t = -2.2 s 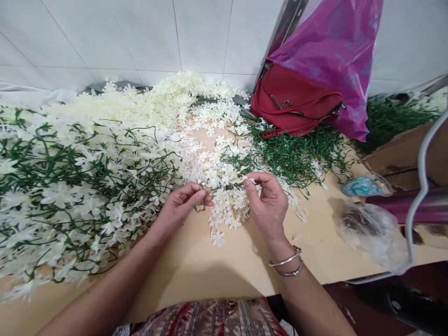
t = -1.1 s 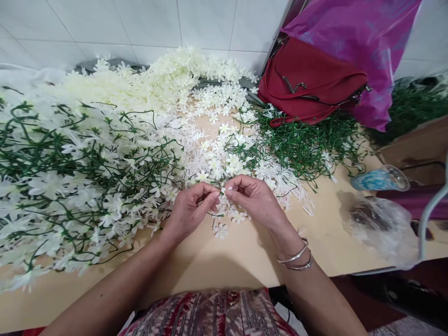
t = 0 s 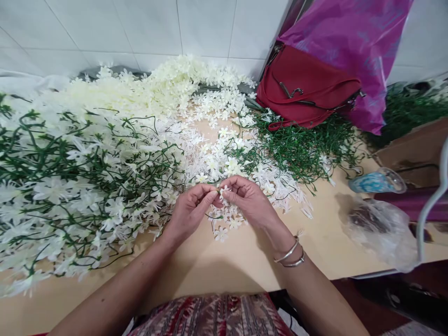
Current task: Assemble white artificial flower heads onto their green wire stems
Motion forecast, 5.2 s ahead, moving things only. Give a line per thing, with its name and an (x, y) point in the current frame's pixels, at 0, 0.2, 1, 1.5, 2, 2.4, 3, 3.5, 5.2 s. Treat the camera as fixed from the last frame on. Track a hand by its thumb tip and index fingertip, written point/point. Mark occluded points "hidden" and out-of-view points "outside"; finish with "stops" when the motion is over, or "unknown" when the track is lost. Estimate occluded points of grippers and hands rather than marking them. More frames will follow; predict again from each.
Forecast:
green wire stem: (216, 192) (215, 214) (216, 215) (203, 252) (200, 242) stops
white flower head: (223, 193) (223, 192) (224, 192) (222, 252) (219, 263) stops
white flower head: hidden hidden hidden hidden (229, 214) (221, 206) (219, 200) (221, 201) (241, 202)
left hand: (219, 191)/(219, 198) (219, 193)/(219, 197) (218, 193)/(220, 197) (221, 244)/(225, 251) (228, 214)/(231, 213) (219, 203)/(221, 201) (221, 201)/(221, 196) (223, 201)/(228, 196) (206, 254)/(203, 264)
right hand: (220, 192)/(222, 189) (222, 192)/(223, 191) (225, 190)/(225, 186) (240, 218)/(238, 225) (240, 218)/(239, 220) (223, 235)/(225, 235) (246, 208)/(243, 204) (230, 205)/(227, 206) (244, 200)/(256, 205)

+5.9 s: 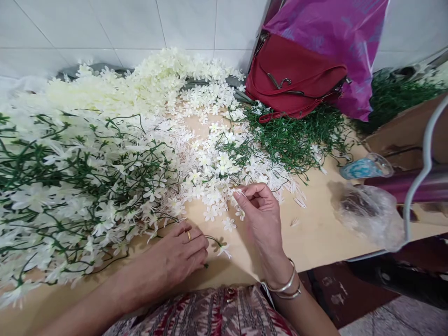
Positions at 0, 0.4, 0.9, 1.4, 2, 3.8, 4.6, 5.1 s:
green wire stem: (209, 239) (214, 221) (205, 230) (205, 233) (207, 232) hidden hidden hidden
white flower head: (225, 250) (227, 223) (232, 232) (231, 232) (230, 232) hidden hidden hidden
white flower head: (234, 195) (235, 195) (216, 208) (215, 208) (218, 205) hidden hidden hidden
left hand: (202, 258)/(201, 264) (209, 225)/(214, 223) (207, 207)/(209, 206) (209, 209)/(211, 211) (212, 210)/(214, 203) (181, 212)/(182, 195) (202, 198)/(205, 195) (208, 186)/(209, 188)
right hand: (235, 193)/(247, 197) (234, 192)/(243, 192) (216, 208)/(225, 205) (213, 208)/(224, 207) (216, 205)/(228, 204) (247, 242)/(245, 244) (222, 204)/(222, 207) (239, 195)/(239, 194)

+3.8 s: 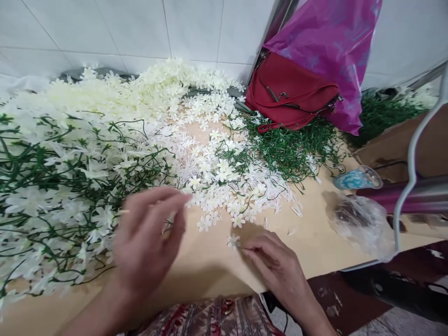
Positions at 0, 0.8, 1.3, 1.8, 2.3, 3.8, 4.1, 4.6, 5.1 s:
white flower head: hidden (205, 208) (209, 201) (214, 204) (221, 206) (270, 232) (255, 221) (247, 221) (255, 229)
left hand: (182, 219)/(184, 202) (202, 205)/(205, 202) (209, 193)/(210, 195) (217, 200)/(217, 196) (214, 210)/(219, 199) (236, 217)/(240, 217) (220, 199)/(219, 197) (223, 202)/(222, 206) (238, 199)/(243, 195)
right hand: (245, 250)/(244, 253) (221, 211)/(221, 214) (240, 203)/(240, 202) (221, 205)/(217, 206) (219, 205)/(224, 206) (272, 232)/(272, 238) (258, 220)/(257, 223) (251, 220)/(249, 223) (257, 227)/(256, 232)

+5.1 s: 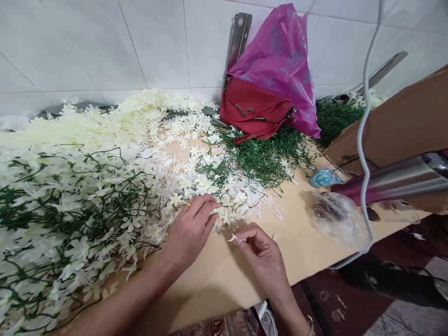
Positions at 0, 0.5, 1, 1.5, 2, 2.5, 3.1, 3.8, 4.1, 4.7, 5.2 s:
white flower head: (234, 239) (235, 240) (237, 223) (208, 224) (205, 221) (201, 223) (203, 218) (202, 218) (199, 219) (200, 220) (201, 216)
green wire stem: hidden hidden (193, 236) (185, 261) (185, 263) (184, 265) (186, 264) (187, 264) (186, 267) (186, 266) (190, 260)
left hand: (215, 212)/(220, 207) (218, 205)/(221, 205) (196, 204)/(199, 201) (194, 221)/(196, 225) (194, 222)/(197, 226) (195, 223)/(198, 228) (197, 222)/(199, 220) (196, 222)/(198, 225) (194, 221)/(197, 226) (194, 220)/(196, 226) (193, 219)/(197, 222)
right hand: (236, 237)/(236, 242) (237, 239)/(238, 242) (238, 220)/(239, 222) (206, 225)/(212, 223) (200, 223)/(207, 223) (195, 224)/(203, 223) (197, 219)/(204, 217) (196, 216)/(204, 220) (195, 216)/(200, 221) (195, 218)/(202, 222) (202, 217)/(203, 213)

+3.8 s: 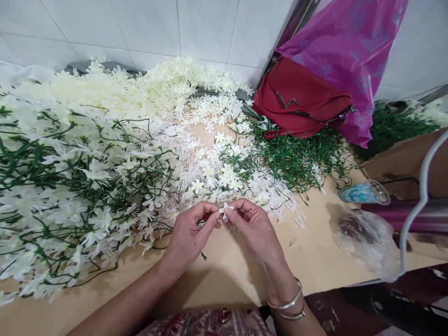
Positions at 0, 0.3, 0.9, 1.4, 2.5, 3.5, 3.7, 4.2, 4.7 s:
white flower head: (225, 211) (221, 212) (223, 212) (226, 209) (224, 201) (223, 269) stops
left hand: (218, 213)/(219, 217) (216, 212)/(218, 217) (217, 212)/(218, 218) (217, 210)/(219, 214) (216, 204)/(218, 204) (219, 235)/(225, 231) (209, 226)/(209, 225) (206, 224)/(206, 221) (215, 219)/(213, 218)
right hand: (223, 209)/(227, 213) (222, 209)/(224, 214) (221, 210)/(225, 216) (232, 212)/(228, 206) (229, 208)/(231, 200) (222, 234)/(225, 234) (244, 222)/(247, 229) (265, 191)/(264, 194) (241, 216)/(246, 215)

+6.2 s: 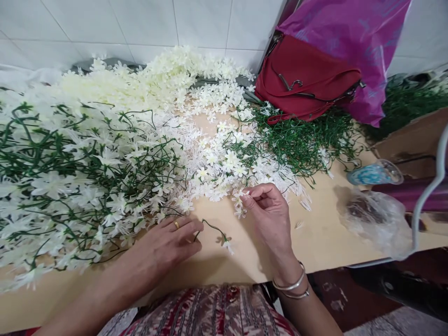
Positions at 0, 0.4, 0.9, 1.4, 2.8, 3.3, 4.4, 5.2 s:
white flower head: (228, 245) (244, 224) (223, 248) (216, 248) (222, 240) (222, 241) (225, 272) (200, 259)
green wire stem: (209, 225) (227, 231) (210, 235) (206, 237) (212, 232) (213, 234) (203, 252) (187, 222)
white flower head: (242, 196) (249, 195) (224, 212) (226, 215) (224, 208) (222, 212) (224, 225) (201, 219)
left hand: (184, 245)/(204, 254) (219, 237)/(226, 238) (215, 212)/(218, 213) (217, 214)/(219, 216) (215, 210)/(217, 211) (216, 209)/(218, 215) (211, 210)/(216, 206) (204, 274)/(191, 256)
right hand: (241, 195)/(254, 198) (249, 192)/(258, 194) (224, 213)/(237, 212) (224, 213)/(235, 211) (225, 207)/(223, 202) (224, 208)/(223, 211) (256, 177)/(249, 174) (275, 163)/(278, 161)

